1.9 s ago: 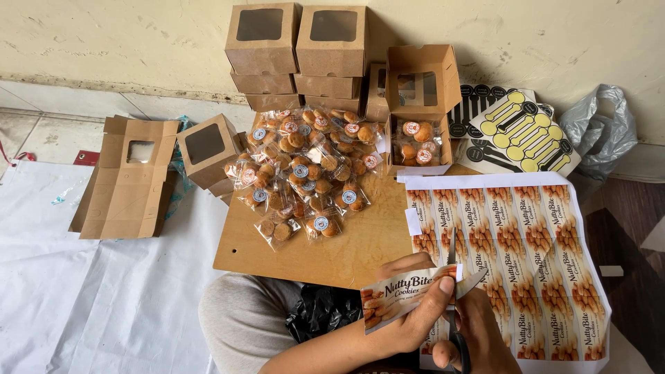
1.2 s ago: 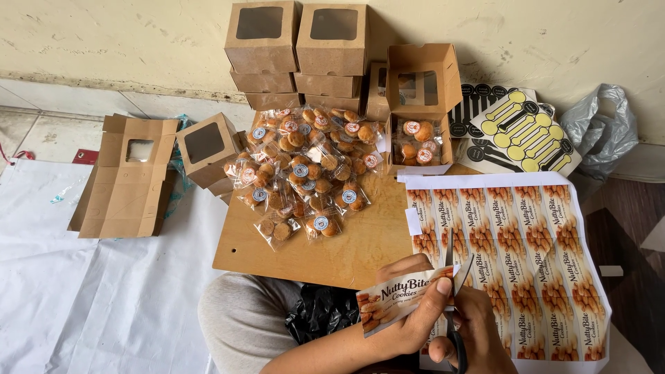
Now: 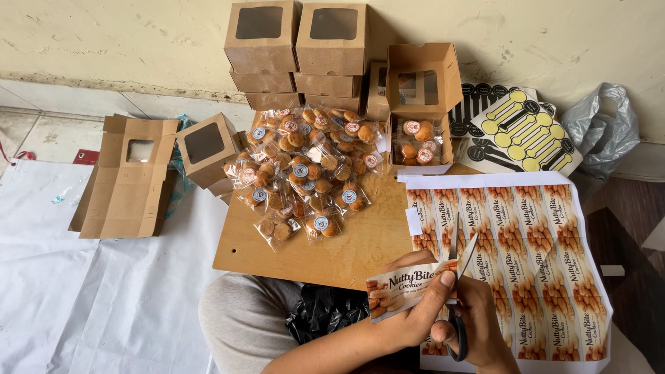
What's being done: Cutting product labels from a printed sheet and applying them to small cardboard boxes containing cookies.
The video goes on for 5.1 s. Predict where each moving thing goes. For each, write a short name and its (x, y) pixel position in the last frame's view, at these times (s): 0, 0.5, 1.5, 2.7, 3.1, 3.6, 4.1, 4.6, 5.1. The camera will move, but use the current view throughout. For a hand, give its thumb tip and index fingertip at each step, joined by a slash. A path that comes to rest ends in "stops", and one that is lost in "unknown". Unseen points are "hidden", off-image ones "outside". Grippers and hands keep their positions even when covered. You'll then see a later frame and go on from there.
NuttyBite cookie label: (409, 288) (403, 263) (411, 284) (394, 276) (393, 276) (402, 292) (402, 295) (402, 295) (405, 272)
black-handled scissors: (454, 287) (469, 259) (456, 290) (464, 286) (447, 295) (449, 301) (448, 302) (449, 303) (483, 274)
left hand: (456, 279)/(438, 298) (444, 255)/(439, 278) (450, 279)/(448, 283) (436, 266)/(450, 265) (435, 263)/(456, 247) (443, 273)/(431, 296) (443, 273)/(430, 298) (445, 275)/(433, 299) (447, 265)/(440, 284)
right hand: (440, 332)/(434, 308) (456, 288)/(438, 264) (446, 332)/(430, 306) (453, 329)/(454, 315) (438, 345)/(438, 321) (430, 346)/(453, 323) (435, 349)/(441, 323) (432, 352)/(439, 319) (456, 314)/(452, 295)

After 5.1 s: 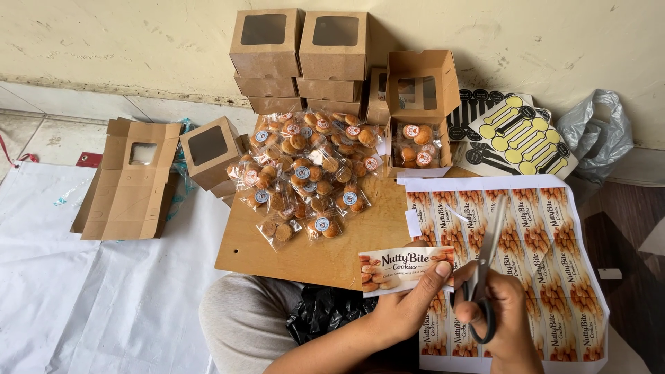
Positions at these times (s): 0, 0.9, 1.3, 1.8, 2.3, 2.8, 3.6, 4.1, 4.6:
NuttyBite cookie label: (405, 269) (465, 270) (462, 283) (439, 194) (430, 130) (422, 138) (428, 136) (428, 136) (420, 135)
black-handled scissors: (481, 272) (549, 287) (535, 285) (501, 182) (463, 119) (435, 121) (476, 223) (461, 224) (457, 223)
left hand: (445, 261)/(439, 281) (458, 280)/(456, 270) (434, 280)/(451, 258) (420, 183)/(421, 171) (406, 128)/(410, 121) (402, 145)/(405, 142) (402, 146)/(405, 136) (404, 145)/(405, 134) (400, 130)/(407, 114)
right hand: (455, 311)/(451, 293) (480, 288)/(486, 289) (482, 276)/(489, 272) (467, 202)/(468, 204) (444, 129)/(449, 131) (443, 137)/(443, 135) (465, 225)/(484, 228) (462, 248)/(476, 231) (430, 131)/(452, 121)

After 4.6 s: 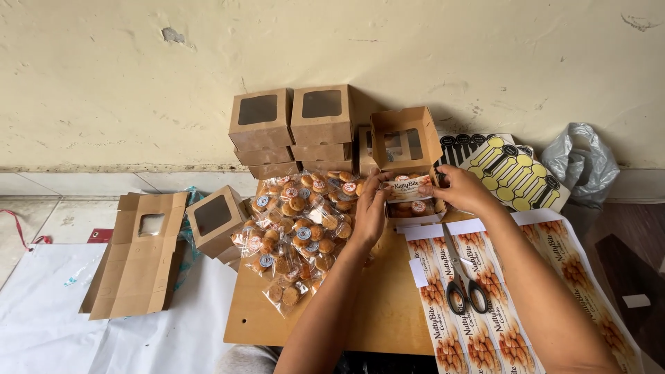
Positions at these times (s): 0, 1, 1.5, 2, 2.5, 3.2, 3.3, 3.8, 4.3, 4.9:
NuttyBite cookie label: (408, 188) (408, 200) (412, 198) (417, 195) (422, 193) (423, 186) (429, 182) (428, 174) (423, 173) (418, 184)
kraft window box of cookies: (410, 189) (411, 196) (417, 202) (425, 199) (422, 204) (423, 197) (426, 193) (428, 190) (423, 187) (419, 197)
left hand: (388, 188)/(393, 171) (374, 180)/(373, 167) (372, 200)/(384, 162) (381, 186)/(389, 173) (410, 200)/(387, 190) (406, 197)/(392, 177) (406, 198)/(394, 175) (400, 217)/(419, 173) (385, 209)/(409, 177) (404, 209)/(399, 205)
right hand: (417, 184)/(438, 171) (440, 182)/(431, 153) (442, 198)/(437, 173) (471, 197)/(453, 168) (443, 201)/(445, 192) (443, 200)/(444, 190) (449, 194)/(447, 189) (462, 185)/(455, 184) (448, 211)/(449, 175) (442, 220)/(447, 191)

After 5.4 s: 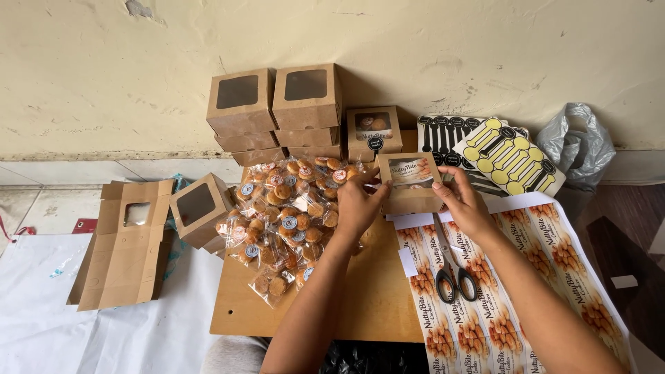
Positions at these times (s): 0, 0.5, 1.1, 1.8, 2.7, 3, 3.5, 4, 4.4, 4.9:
NuttyBite cookie label: (409, 170) (424, 176) (424, 181) (407, 195) stops
kraft window box of cookies: (410, 183) (422, 188) (420, 192) (410, 202) (405, 212) stops
yellow sticker sheet: (508, 159) (508, 159) (508, 159) (510, 159) (468, 243) (435, 304) (459, 306) (447, 305) (490, 339) (481, 344)
black 'hand made' seal sticker: (506, 134) (506, 134) (506, 134) (506, 134) (442, 198) (428, 288) (444, 294) (443, 311) (445, 311) (448, 311)
left hand: (388, 186)/(376, 171) (399, 183)/(385, 166) (404, 188)/(385, 172) (391, 196)/(374, 186) (449, 297)/(429, 317) (436, 365)/(415, 348) (415, 337)/(420, 340) (400, 304)/(419, 284) (428, 325)/(439, 301) (425, 333)/(446, 313)
right hand: (436, 185)/(438, 169) (447, 182)/(454, 161) (448, 184)/(448, 164) (487, 158)/(488, 153) (458, 280)/(460, 268) (431, 350)/(427, 339) (468, 339)/(460, 336) outside/(485, 343) (471, 329)/(466, 306) (457, 331)/(452, 305)

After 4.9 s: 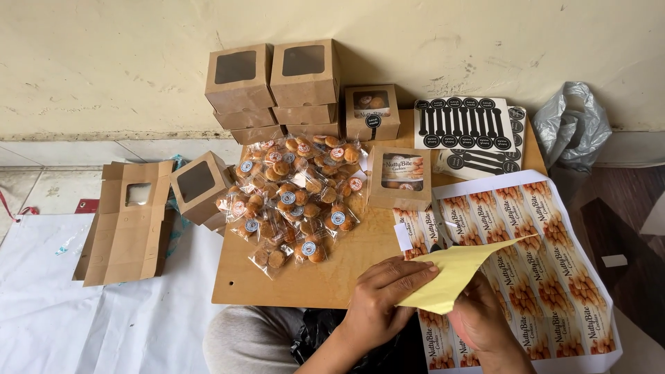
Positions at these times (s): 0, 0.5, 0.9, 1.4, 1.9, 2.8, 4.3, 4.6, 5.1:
NuttyBite cookie label: (402, 166) (402, 166) (402, 166) (402, 168) (406, 165) (391, 153) (396, 137) stops
kraft window box of cookies: (400, 178) (400, 178) (400, 178) (397, 179) (404, 177) (393, 173) (400, 148) stops
yellow sticker sheet: (460, 270) (451, 247) (470, 268) (475, 149) (454, 143) stops
black 'hand made' seal sticker: (440, 278) (443, 278) (488, 187) (525, 111) (433, 167) (435, 133) (425, 174) (422, 177) (421, 178)
left hand: (416, 290)/(436, 271) (392, 272)/(406, 248) (430, 263)/(429, 267) (373, 186)/(368, 163) (385, 173)/(374, 174) (368, 176)/(354, 150) (386, 173)/(355, 131) (389, 173)/(358, 128) (392, 179)/(356, 142)
right hand: (447, 294)/(444, 270) (455, 300)/(446, 312) (519, 259)/(511, 244) (521, 123)/(519, 127) (446, 179)/(439, 180) (444, 143)/(443, 147) (428, 174)/(427, 189) (423, 177)/(424, 191) (417, 179)/(420, 191)

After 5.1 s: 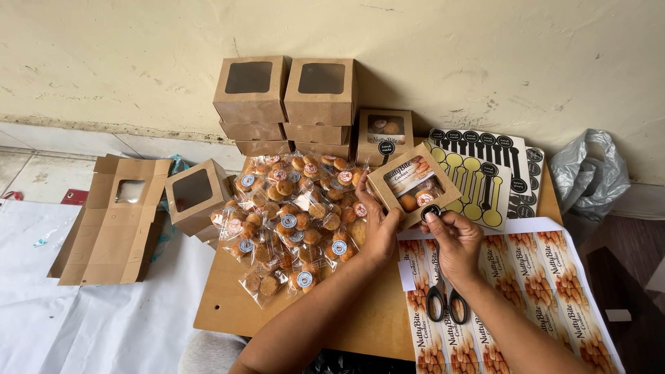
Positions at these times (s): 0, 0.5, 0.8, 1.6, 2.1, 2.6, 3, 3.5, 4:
NuttyBite cookie label: (407, 175) (402, 175) (405, 171) (401, 163) (394, 154) (404, 161) (391, 156) (417, 168) (422, 168)
kraft window box of cookies: (412, 185) (407, 185) (411, 182) (408, 174) (402, 169) (411, 178) (400, 173) (422, 188) (423, 188)
black 'hand made' seal sticker: (430, 213) (425, 215) (430, 215) (423, 199) (412, 189) (407, 192) (401, 185) (412, 199) (424, 212)
left hand: (402, 215)/(368, 171) (393, 206)/(359, 174) (427, 215)/(362, 169) (415, 203)/(360, 167) (397, 189)/(355, 156) (387, 184)/(371, 161) (380, 183)/(359, 161) (394, 190)/(384, 166) (406, 203)/(382, 161)
right hand: (429, 216)/(430, 230) (439, 212)/(426, 224) (436, 215)/(427, 222) (430, 224)/(425, 220) (440, 216)/(434, 218) (424, 222)/(416, 222) (424, 228)/(420, 229) (424, 221)/(422, 225) (463, 196)/(464, 186)

